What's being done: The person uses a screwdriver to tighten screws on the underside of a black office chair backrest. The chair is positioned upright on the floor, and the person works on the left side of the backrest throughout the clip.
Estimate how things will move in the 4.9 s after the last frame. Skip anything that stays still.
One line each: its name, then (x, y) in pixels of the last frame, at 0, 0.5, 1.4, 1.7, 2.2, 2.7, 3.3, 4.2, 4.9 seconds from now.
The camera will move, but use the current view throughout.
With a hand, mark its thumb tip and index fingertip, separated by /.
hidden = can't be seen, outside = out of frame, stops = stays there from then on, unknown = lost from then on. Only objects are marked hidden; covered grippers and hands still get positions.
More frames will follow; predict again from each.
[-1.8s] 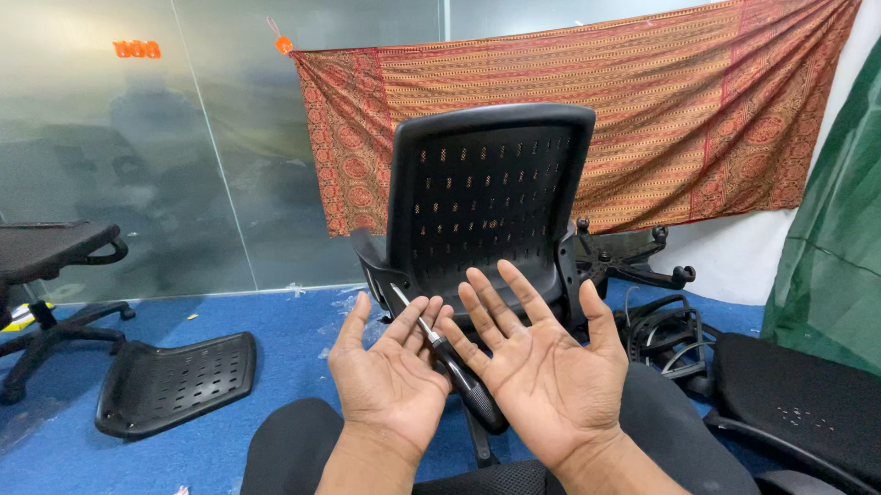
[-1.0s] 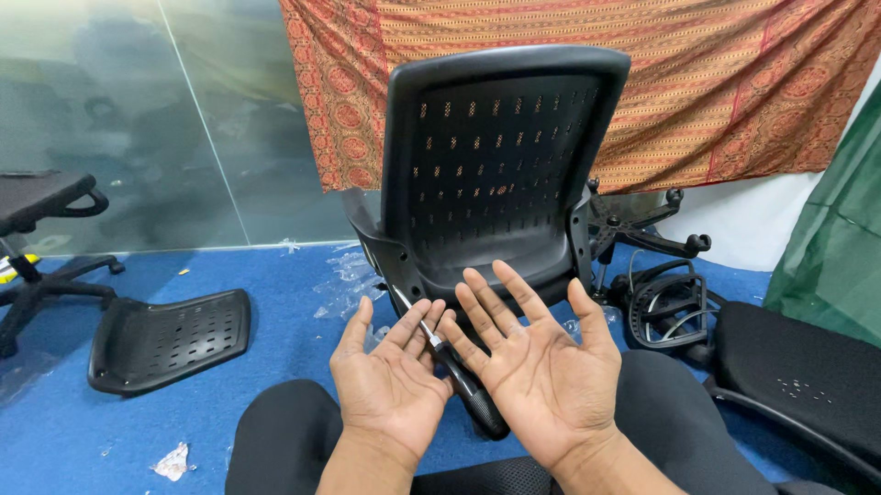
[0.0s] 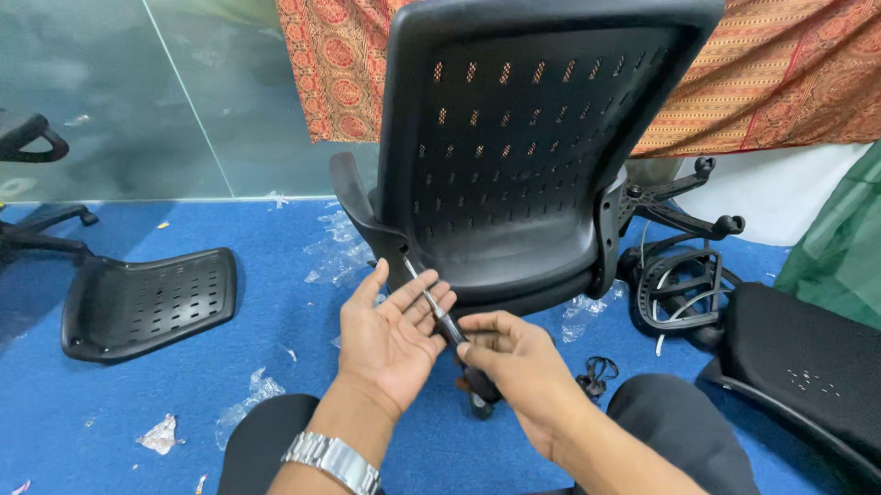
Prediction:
black-handled screwdriver: (453, 334) (451, 322) (437, 344) (434, 341) (429, 336) (429, 343) (430, 343) (422, 365) (425, 363)
left hand: (380, 264)/(438, 274) (382, 272)/(371, 273) (382, 296)/(390, 307) (370, 310)/(374, 334) (351, 322)/(359, 356) (353, 319)/(364, 360) (366, 325)/(368, 358) (377, 321)/(360, 350) (374, 327)/(361, 345)
right hand: (459, 347)/(456, 326) (467, 315)/(450, 315) (438, 351)/(433, 341) (442, 352)/(434, 337) (450, 343)/(438, 335) (446, 357)/(440, 339) (438, 359)/(440, 342) (428, 409)/(442, 372) (426, 380)/(427, 388)

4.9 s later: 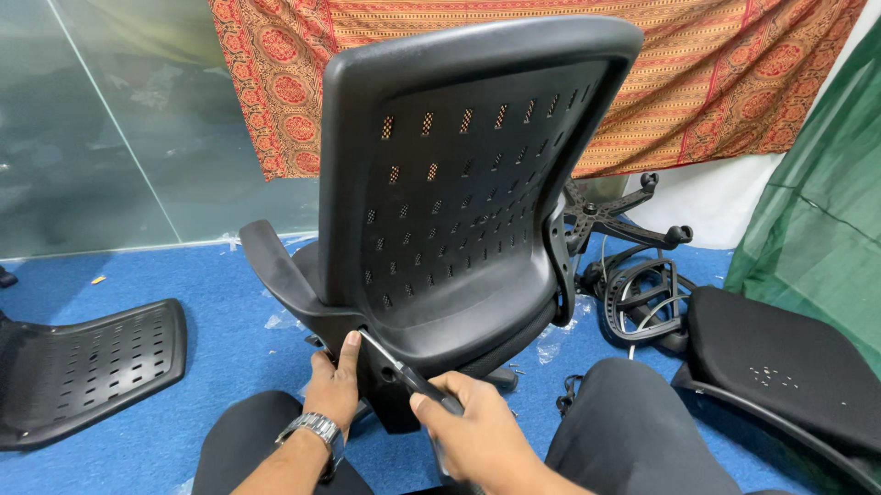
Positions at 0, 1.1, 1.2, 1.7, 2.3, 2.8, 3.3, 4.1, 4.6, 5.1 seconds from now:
right hand: (414, 401)/(415, 406) (407, 395)/(423, 400) (410, 400)/(427, 387) (434, 386)/(438, 415) (417, 396)/(419, 416) (406, 400)/(416, 414) (418, 416)/(437, 399) (421, 399)/(447, 381) (420, 400)/(424, 413) (446, 377)/(424, 400)

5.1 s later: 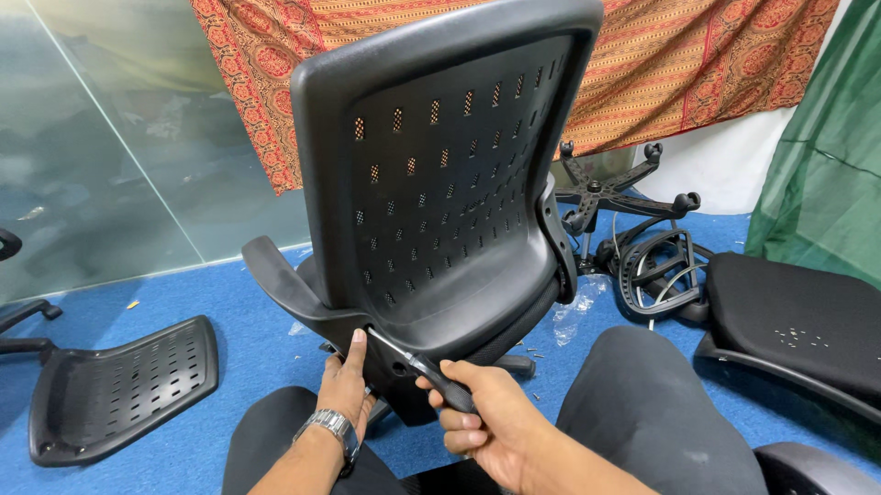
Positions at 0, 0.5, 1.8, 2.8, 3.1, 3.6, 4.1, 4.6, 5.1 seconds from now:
right hand: (448, 363)/(428, 386) (441, 364)/(423, 387) (437, 384)/(429, 406) (432, 374)/(424, 397) (431, 393)/(430, 399) (459, 420)/(437, 352) (436, 372)/(451, 398) (437, 365)/(430, 383) (435, 367)/(427, 387)

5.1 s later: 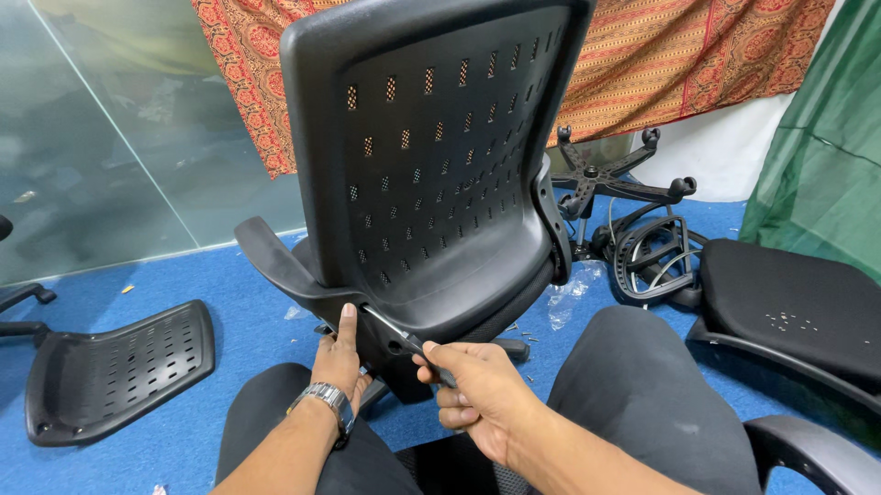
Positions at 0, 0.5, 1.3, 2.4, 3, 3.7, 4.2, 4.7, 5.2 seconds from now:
right hand: (430, 345)/(422, 364) (425, 347)/(422, 366) (417, 346)/(420, 380) (433, 351)/(448, 358) (433, 371)/(436, 342) (435, 354)/(447, 346) (431, 366)/(434, 339) (443, 372)/(421, 342) (425, 358)/(433, 375)

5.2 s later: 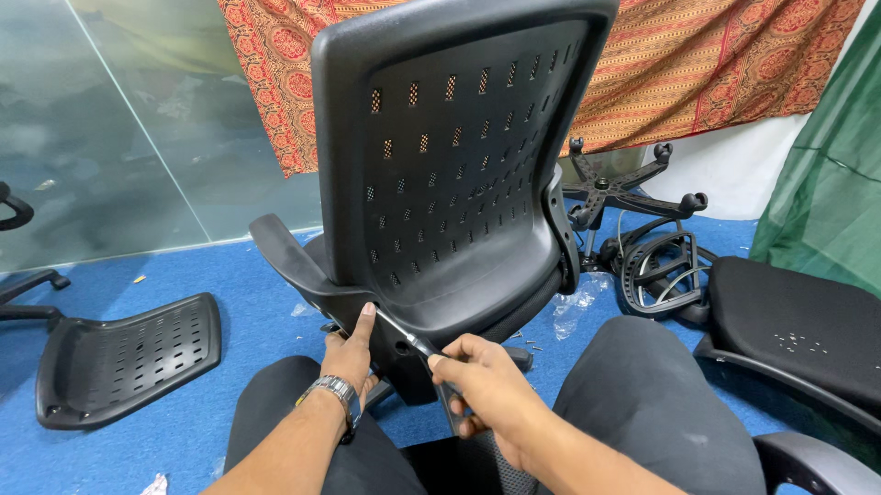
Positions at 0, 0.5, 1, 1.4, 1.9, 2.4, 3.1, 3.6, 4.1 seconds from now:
right hand: (435, 361)/(442, 378) (436, 348)/(423, 373) (428, 361)/(433, 380) (431, 367)/(435, 335) (435, 357)/(449, 360) (437, 377)/(446, 344) (438, 367)/(451, 359) (428, 376)/(433, 353) (431, 359)/(444, 359)

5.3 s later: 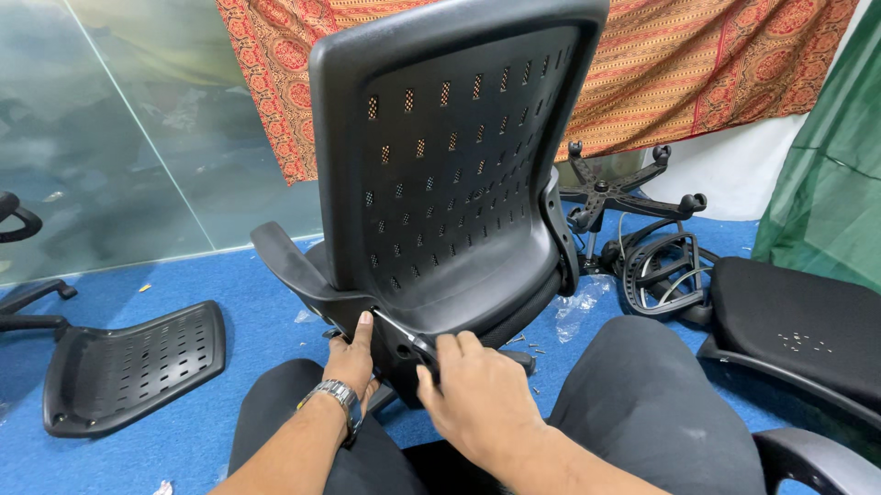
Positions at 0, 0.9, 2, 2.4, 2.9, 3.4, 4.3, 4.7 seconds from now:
right hand: (425, 376)/(446, 356) (448, 350)/(461, 365) (431, 378)/(433, 350) (436, 356)/(445, 360) (433, 351)/(438, 372) (438, 342)/(437, 371) (447, 352)/(439, 368) (429, 373)/(439, 345)

